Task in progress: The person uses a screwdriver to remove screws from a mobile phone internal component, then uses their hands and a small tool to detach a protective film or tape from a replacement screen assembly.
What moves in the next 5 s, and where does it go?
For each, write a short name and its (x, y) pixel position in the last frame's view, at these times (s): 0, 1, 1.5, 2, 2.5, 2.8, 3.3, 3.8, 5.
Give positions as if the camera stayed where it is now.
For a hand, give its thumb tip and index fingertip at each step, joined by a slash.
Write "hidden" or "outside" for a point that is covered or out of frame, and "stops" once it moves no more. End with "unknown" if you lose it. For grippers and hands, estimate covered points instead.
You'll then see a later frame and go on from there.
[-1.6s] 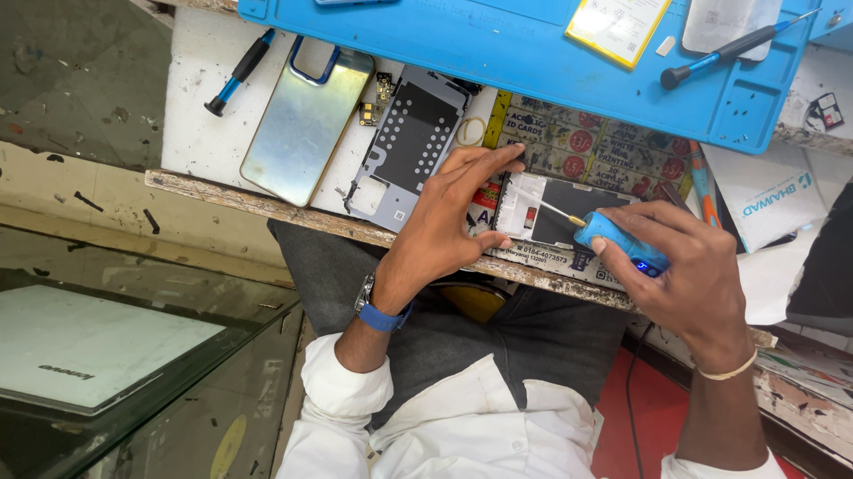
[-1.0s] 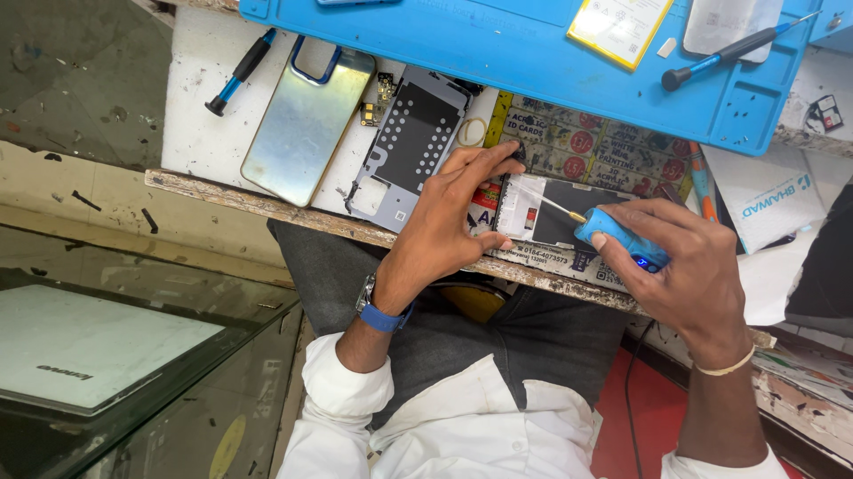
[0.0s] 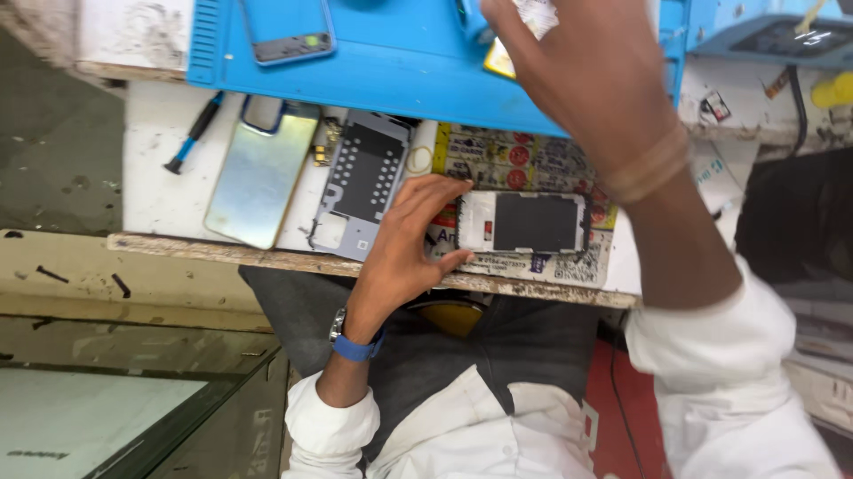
small thin metal blade: hidden (492, 281) (480, 234) (479, 227) (472, 223) (472, 218) (471, 214) (471, 218) (470, 206)
left hand: (472, 262)/(468, 183) (487, 284)/(481, 258) (471, 271)/(462, 195) (472, 274)/(466, 188) (468, 267)/(461, 181) (470, 265)/(460, 179) (469, 267)/(459, 179) (469, 266)/(458, 181) (469, 267)/(449, 166)

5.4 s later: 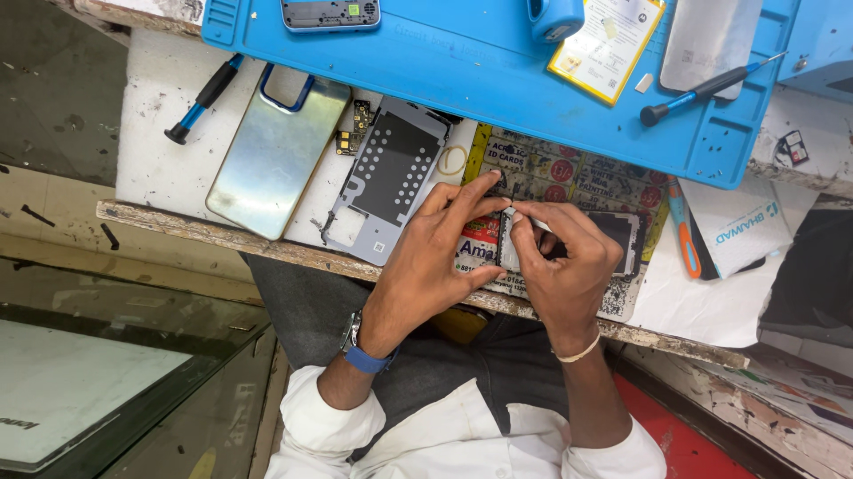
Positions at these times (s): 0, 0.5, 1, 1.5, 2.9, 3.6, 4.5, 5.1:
small thin metal blade: (514, 213) (516, 225) hidden hidden (498, 254) (505, 226) (505, 214) (503, 216)
left hand: (503, 280)/(495, 168) (501, 271)/(503, 174) (501, 267)/(515, 187) (506, 272)/(525, 198) (496, 269)/(504, 182) (495, 269)/(499, 174) (498, 280)/(494, 171) (497, 277)/(490, 168)
right hand: (522, 216)/(520, 199) (519, 227)/(517, 213) (525, 248)/(522, 232) (524, 263)/(527, 251) (509, 253)/(502, 241) (509, 231)/(508, 217) (509, 218)/(508, 204) (507, 217)/(504, 201)

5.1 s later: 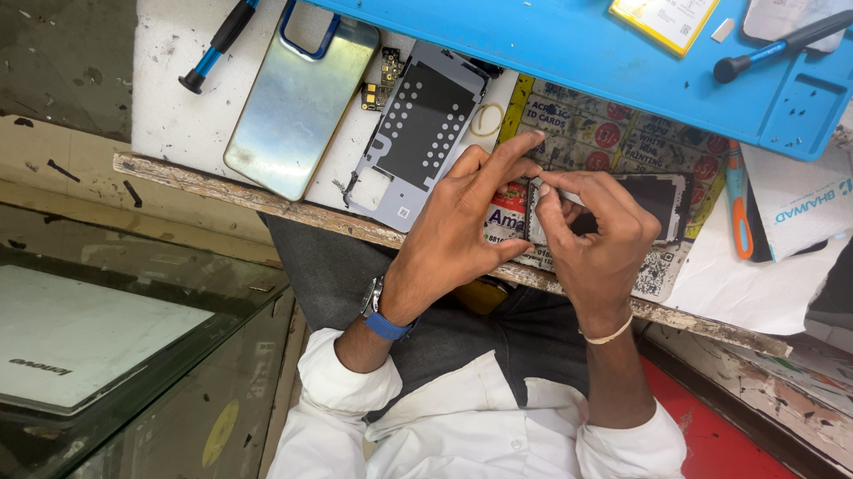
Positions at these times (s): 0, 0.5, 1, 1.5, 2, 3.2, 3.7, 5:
right hand: (548, 187)/(547, 169) (546, 194)/(548, 176) (546, 197)/(546, 178) (548, 205)/(547, 185) (550, 208)/(549, 188) (553, 205)/(551, 186) (553, 186)/(553, 170) (553, 177)/(552, 164)

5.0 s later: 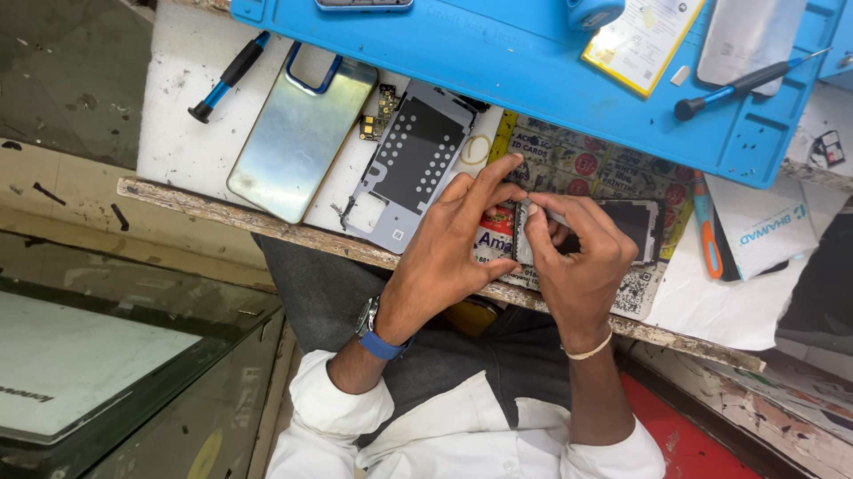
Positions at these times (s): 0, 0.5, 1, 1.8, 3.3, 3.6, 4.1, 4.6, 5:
left hand: (518, 271)/(514, 150) (516, 268)/(508, 149) (519, 272)/(512, 153) (520, 273)/(515, 155) (519, 270)/(519, 162) (517, 267)/(520, 162) (516, 265)/(520, 164) (515, 265)/(522, 164) (515, 246)/(527, 203)
right hand: (536, 204)/(535, 193) (531, 212)/(530, 197) (541, 223)/(542, 208) (533, 211)/(537, 200) (532, 217)/(536, 205) (531, 223)/(536, 213) (531, 235)/(535, 224) (530, 255)/(533, 240) (534, 234)/(537, 222)

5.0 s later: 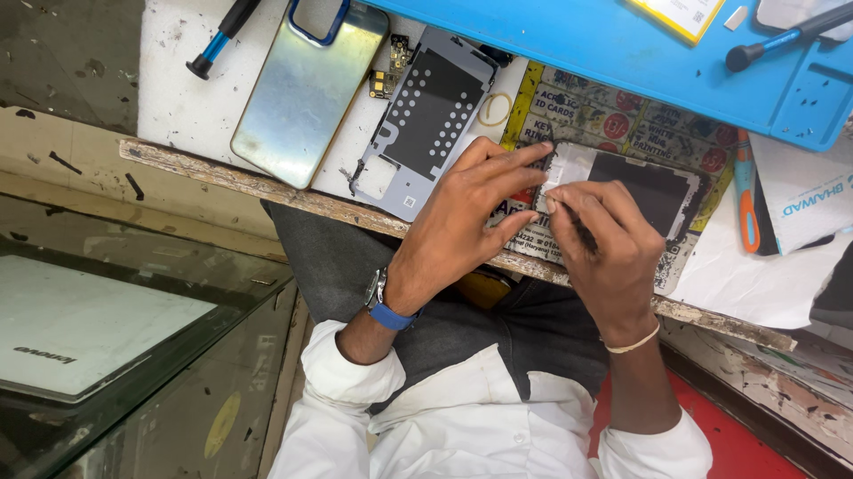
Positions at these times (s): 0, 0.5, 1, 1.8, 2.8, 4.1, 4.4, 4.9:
phone screen assembly with black and silver back: (622, 190) (621, 194) (619, 196) (618, 196) (602, 206) (592, 198) stops
left hand: (534, 217)/(550, 169) (511, 205)/(548, 173) (512, 205)/(545, 174) (536, 201)/(543, 177) (534, 194)/(541, 169) (527, 198)/(545, 180) stops
right hand: (555, 204)/(560, 190) (552, 209)/(555, 195) (546, 217)/(548, 199) (560, 202)/(543, 196) (561, 207)/(544, 201) (572, 218)/(559, 211) (582, 226)/(570, 221) (593, 243)/(586, 247)

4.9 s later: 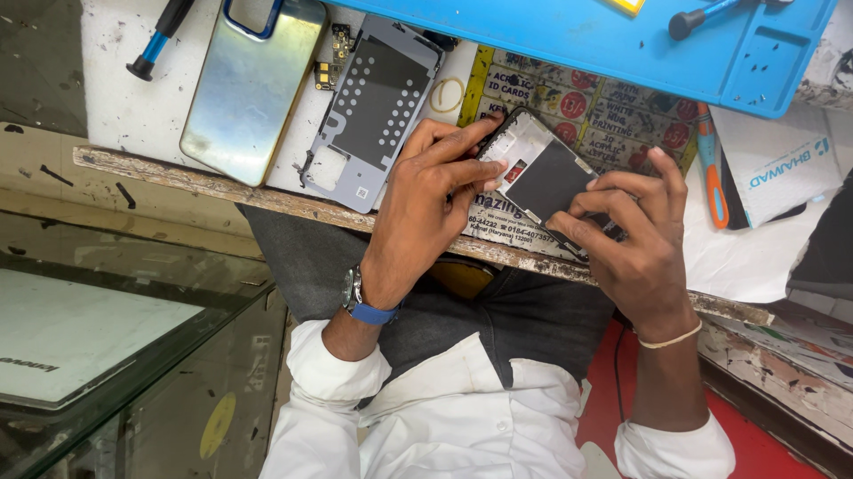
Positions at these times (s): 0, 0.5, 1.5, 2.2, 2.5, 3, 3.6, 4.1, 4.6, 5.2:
phone screen assembly with black and silver back: (550, 181) (553, 173) (554, 152) (549, 154) stops
left hand: (482, 182)/(502, 160) (517, 198)/(506, 144) (531, 177)/(517, 128) (533, 177)/(518, 130) (531, 179)/(517, 131) (534, 177)/(518, 132) (533, 177)/(520, 133) (527, 162)/(520, 132) (522, 155)/(521, 130) (498, 165)/(520, 131)
right hand: (559, 224)/(551, 228) (564, 211)/(552, 212) (546, 209)/(541, 202) (567, 237)/(551, 233) (566, 241)/(554, 238) (564, 229)/(550, 226) (563, 225)/(547, 222) (562, 212)/(544, 210) (554, 201)/(541, 200) (545, 179)/(530, 178)

